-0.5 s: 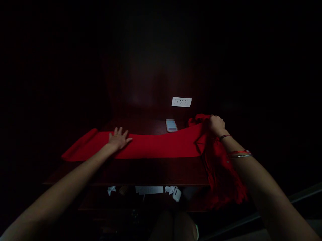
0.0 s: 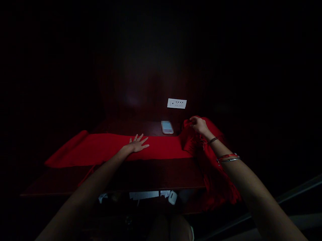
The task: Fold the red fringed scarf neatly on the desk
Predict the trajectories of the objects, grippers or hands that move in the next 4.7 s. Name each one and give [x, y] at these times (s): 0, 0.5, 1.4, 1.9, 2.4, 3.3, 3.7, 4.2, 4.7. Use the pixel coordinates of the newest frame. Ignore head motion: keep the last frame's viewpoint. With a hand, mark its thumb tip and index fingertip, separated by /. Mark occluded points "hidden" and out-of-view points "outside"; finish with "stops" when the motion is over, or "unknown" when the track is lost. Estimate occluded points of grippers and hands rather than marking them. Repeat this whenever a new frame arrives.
red fringed scarf: [140, 147] [129, 147] [131, 145] [132, 145] [136, 150] [137, 146] [138, 147] [137, 147] [135, 150]
left hand: [149, 145]/[147, 138] [151, 146]/[148, 138] [159, 147]/[157, 140] [149, 146]/[148, 140] [151, 154]/[153, 148] [153, 148]/[153, 142] [145, 144]/[147, 139] [149, 151]/[148, 153] [140, 153]/[144, 149]
right hand: [191, 126]/[189, 121] [170, 149]/[166, 140] [168, 146]/[169, 138] [169, 168]/[164, 166] [171, 152]/[174, 149] [165, 150]/[163, 150] [154, 154]/[152, 146] [173, 143]/[173, 142] [176, 151]/[176, 148]

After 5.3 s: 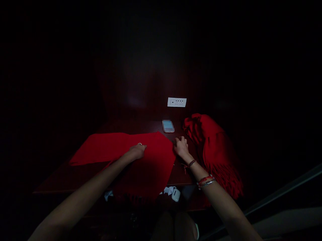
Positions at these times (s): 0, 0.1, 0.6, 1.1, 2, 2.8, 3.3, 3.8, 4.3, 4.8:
red fringed scarf: [138, 149] [138, 148] [138, 147] [138, 148] [138, 149] [140, 143] [140, 143] [139, 145] [132, 147] [135, 145]
left hand: [143, 152]/[147, 150] [147, 149]/[148, 146] [155, 147]/[152, 140] [151, 144]/[149, 139] [149, 144]/[147, 139] [124, 138]/[119, 132] [138, 152]/[135, 153] [134, 153]/[133, 155] [110, 164]/[113, 160] [149, 136]/[147, 134]
right hand: [175, 145]/[175, 139] [166, 142]/[166, 135] [157, 138]/[159, 133] [156, 136]/[157, 131] [158, 150]/[159, 143] unknown

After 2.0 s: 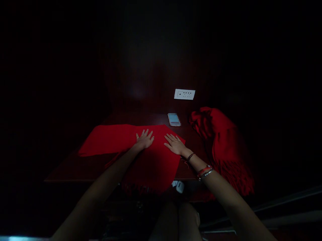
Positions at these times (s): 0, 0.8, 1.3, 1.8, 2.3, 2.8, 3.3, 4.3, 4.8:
red fringed scarf: [143, 142] [146, 135] [146, 135] [145, 137] [138, 139] [141, 138] stops
left hand: [155, 137]/[153, 132] [130, 130]/[124, 124] [145, 145]/[141, 145] [141, 146]/[139, 147] [117, 156]/[120, 152] [155, 129]/[153, 127] [158, 129]/[157, 126] [159, 124]/[162, 123] [160, 123]/[162, 123]

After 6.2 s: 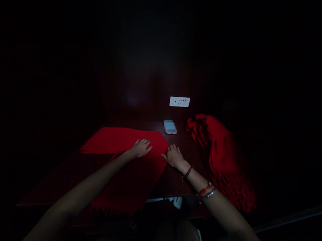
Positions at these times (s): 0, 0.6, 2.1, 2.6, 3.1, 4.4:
red fringed scarf: [135, 149] [135, 149] [137, 149] [141, 146] [141, 146] [148, 151]
left hand: [152, 147]/[152, 142] [161, 150]/[163, 140] unknown
right hand: [162, 154]/[167, 148] [166, 156]/[167, 150] [148, 152]/[152, 141] unknown

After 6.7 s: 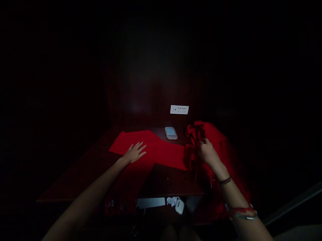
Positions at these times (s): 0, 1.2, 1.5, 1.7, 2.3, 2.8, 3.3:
left hand: [145, 152]/[146, 145] [131, 156]/[129, 145] [133, 155]/[135, 141] [132, 154]/[133, 142] [132, 153]/[135, 142] [135, 146]/[140, 139] [138, 146]/[138, 140]
right hand: [199, 149]/[196, 145] [185, 142]/[185, 143] [165, 145]/[166, 143] [157, 146]/[160, 144] [164, 143]/[164, 145] [173, 138]/[172, 138] [167, 140]/[168, 137]

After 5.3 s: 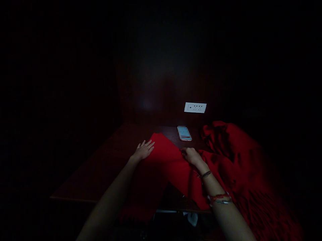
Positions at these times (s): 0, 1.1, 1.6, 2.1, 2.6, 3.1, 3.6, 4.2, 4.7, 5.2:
red fringed scarf: [161, 161] [164, 152] [159, 157] [157, 156] [154, 155] [155, 156] stops
right hand: [183, 154]/[181, 151] [230, 137]/[226, 119] [204, 157]/[203, 144] [196, 145]/[193, 140] [165, 160]/[166, 152] unknown

